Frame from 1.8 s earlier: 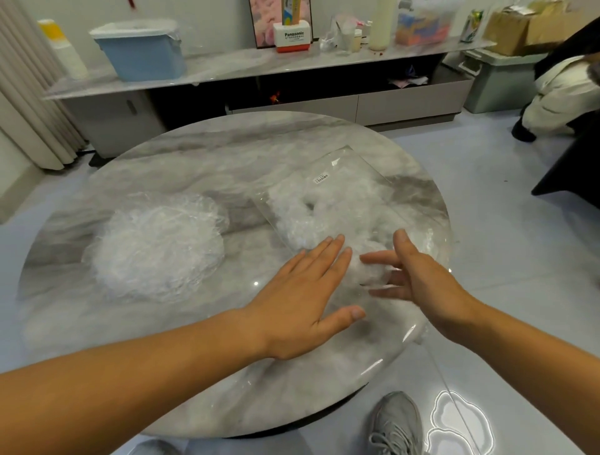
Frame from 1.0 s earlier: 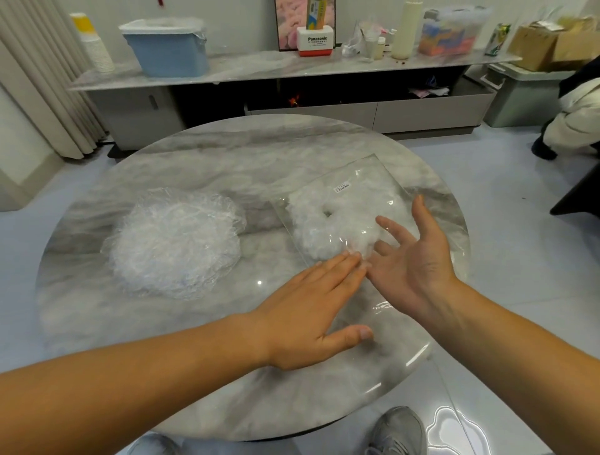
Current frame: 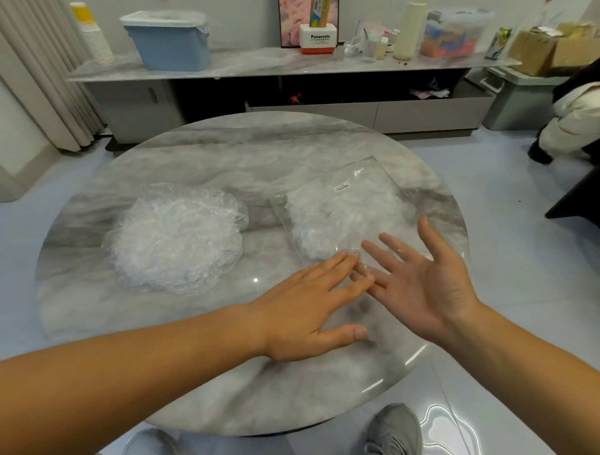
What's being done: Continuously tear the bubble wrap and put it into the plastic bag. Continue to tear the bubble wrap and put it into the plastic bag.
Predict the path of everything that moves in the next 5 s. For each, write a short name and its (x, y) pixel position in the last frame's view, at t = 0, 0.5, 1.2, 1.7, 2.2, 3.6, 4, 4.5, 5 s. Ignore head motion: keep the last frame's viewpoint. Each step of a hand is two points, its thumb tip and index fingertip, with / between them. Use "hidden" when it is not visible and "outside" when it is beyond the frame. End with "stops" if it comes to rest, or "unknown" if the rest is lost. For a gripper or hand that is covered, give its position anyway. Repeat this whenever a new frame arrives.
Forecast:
clear crinkled plastic cover: hidden hidden (185, 243) (206, 299) (214, 314) (230, 314) (226, 318) (219, 323) (225, 322)
left hand: (364, 330)/(373, 272) (290, 276)/(282, 242) (202, 258)/(198, 232) (222, 385)/(234, 337) (211, 354)/(217, 332) (222, 315)/(216, 325) (223, 312)/(205, 320) (222, 319)/(192, 256) (227, 341)/(231, 280)
right hand: (418, 216)/(377, 232) (348, 232)/(329, 267) (239, 289)/(239, 296) (247, 316)/(248, 282) (231, 354)/(245, 345) (247, 293)/(261, 323) (240, 302)/(246, 303) (236, 261)/(229, 297) (235, 340)/(244, 335)

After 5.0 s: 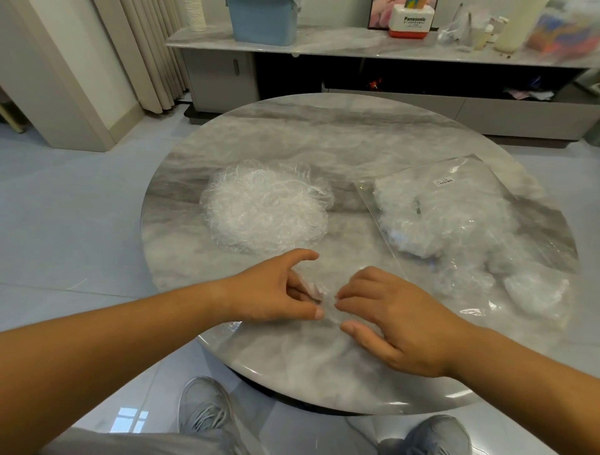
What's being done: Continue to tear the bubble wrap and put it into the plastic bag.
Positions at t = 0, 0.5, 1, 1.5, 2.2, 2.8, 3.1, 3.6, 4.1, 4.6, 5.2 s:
clear crinkled plastic cover: (322, 296) (312, 304) (302, 305) (322, 304) (355, 318) (326, 307) (320, 308) (345, 284) (420, 278) (578, 320) (550, 260)
left hand: (323, 314)/(324, 257) (311, 286)/(282, 286) (302, 300)/(270, 289) (326, 282)/(328, 296) (329, 311)/(346, 293) (312, 297)/(319, 287) (332, 293)/(314, 276) (338, 277)/(330, 272) (416, 266)/(410, 262) (523, 325)/(514, 269) (535, 317)/(530, 254)
right hand: (341, 315)/(337, 312) (342, 316)/(330, 307) (318, 343)/(308, 320) (330, 350)/(308, 321) (354, 282)/(373, 295) (338, 315)/(319, 314) (323, 355)/(312, 326) (361, 290)/(358, 272) (438, 289)/(431, 293) outside/(541, 311) outside/(547, 246)

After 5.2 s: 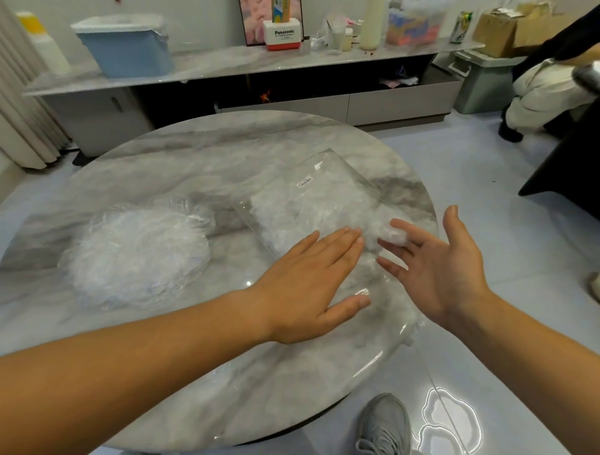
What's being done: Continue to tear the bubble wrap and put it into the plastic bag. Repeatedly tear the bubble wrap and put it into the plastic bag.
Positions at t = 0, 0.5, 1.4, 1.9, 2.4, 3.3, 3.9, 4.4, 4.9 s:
clear plastic bag: (336, 228) (326, 238) (329, 236) (323, 237) (312, 238) stops
clear crinkled plastic cover: (390, 235) (360, 227) hidden hidden hidden hidden hidden hidden hidden
clear crinkled plastic cover: hidden hidden hidden hidden (135, 259) (181, 320) (188, 319) (193, 324) (200, 332)
left hand: (366, 296)/(364, 236) (350, 306)/(351, 252) (338, 319)/(345, 260) (276, 296)/(282, 252) (145, 290)/(149, 269) (174, 403)/(200, 359) (186, 378)/(187, 367) (171, 378)/(171, 360) (183, 345)/(166, 336)
right hand: (449, 207)/(388, 223) (431, 184)/(372, 204) (407, 222)/(372, 247) (334, 226)/(326, 254) (179, 300)/(190, 300) (193, 361)/(199, 341) (181, 385)/(189, 360) (211, 333)/(216, 340) (226, 334)/(229, 336)

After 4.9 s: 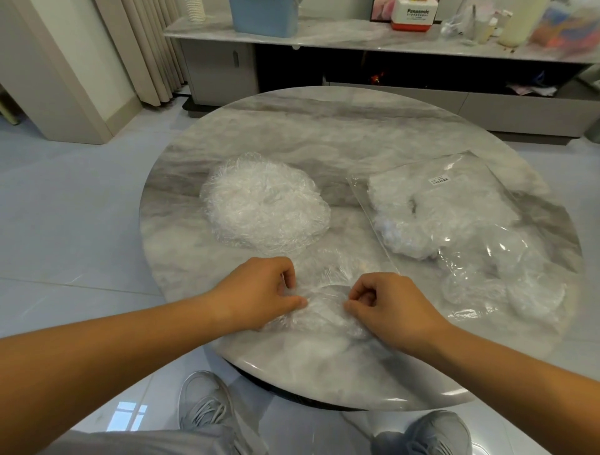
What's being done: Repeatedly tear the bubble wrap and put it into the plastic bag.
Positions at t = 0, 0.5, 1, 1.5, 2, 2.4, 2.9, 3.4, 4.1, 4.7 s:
clear crinkled plastic cover: (323, 293) (323, 289) (316, 304) (313, 304) (308, 311) (294, 306) (341, 309) (341, 307) (316, 308) (310, 312)
left hand: (307, 300)/(291, 286) (315, 282)/(306, 229) (318, 245)/(309, 240) (311, 292)/(286, 283) (309, 308)/(278, 292) (303, 290)/(287, 279) (316, 292)/(332, 294) (336, 296)/(335, 282) (329, 291)/(325, 264) (327, 300)/(315, 280)
right hand: (346, 303)/(351, 306) (347, 271)/(355, 253) (360, 249)/(350, 269) (358, 280)/(339, 314) (353, 267)/(345, 275) (325, 345)/(312, 322) (354, 292)/(343, 293) (347, 290)/(365, 300) (328, 338)/(304, 317) (323, 373)/(304, 328)

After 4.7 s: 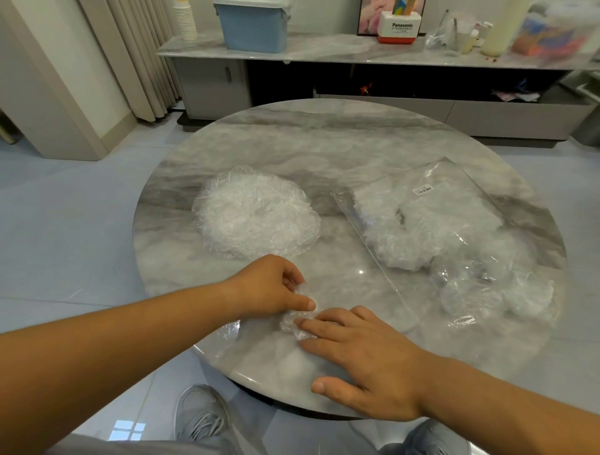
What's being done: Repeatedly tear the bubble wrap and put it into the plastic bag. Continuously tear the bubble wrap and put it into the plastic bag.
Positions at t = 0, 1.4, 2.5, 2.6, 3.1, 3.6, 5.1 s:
clear plastic bag: (448, 242) (466, 251) (459, 247) (457, 244) (456, 235) stops
clear crinkled plastic cover: (300, 321) (498, 303) hidden hidden hidden hidden hidden
left hand: (317, 308)/(306, 288) (477, 348)/(465, 280) (472, 364)/(464, 287) (464, 357)/(454, 283) (450, 355)/(447, 288) (317, 261)/(300, 235) (285, 378)/(301, 343)
right hand: (312, 381)/(295, 337) (550, 286)/(472, 311) (479, 232)/(405, 255) (476, 230)/(407, 252) (498, 265)/(460, 291) (393, 285)/(375, 287) (337, 364)/(330, 361)

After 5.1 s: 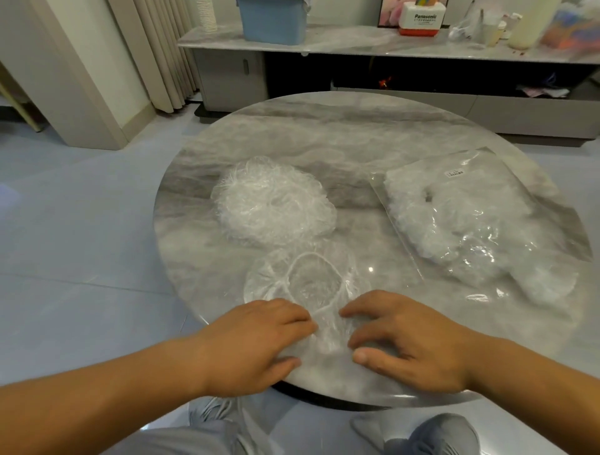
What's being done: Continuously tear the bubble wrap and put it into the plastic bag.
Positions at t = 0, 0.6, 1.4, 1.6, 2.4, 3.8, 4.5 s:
clear crinkled plastic cover: (307, 291) (319, 280) (328, 271) (322, 279) (341, 303) (310, 308) (337, 305)
left hand: (300, 363)/(316, 330) (309, 299)/(311, 304) (316, 277)/(311, 236) (313, 274)/(300, 225) (320, 300)/(331, 281) (316, 295)/(285, 288) (343, 289)/(343, 288)
right hand: (352, 350)/(344, 350) (350, 338)/(329, 330) (342, 275)/(333, 265) (340, 270)/(335, 244) (350, 253)/(343, 263) (334, 347)/(324, 325) (354, 324)/(341, 311)

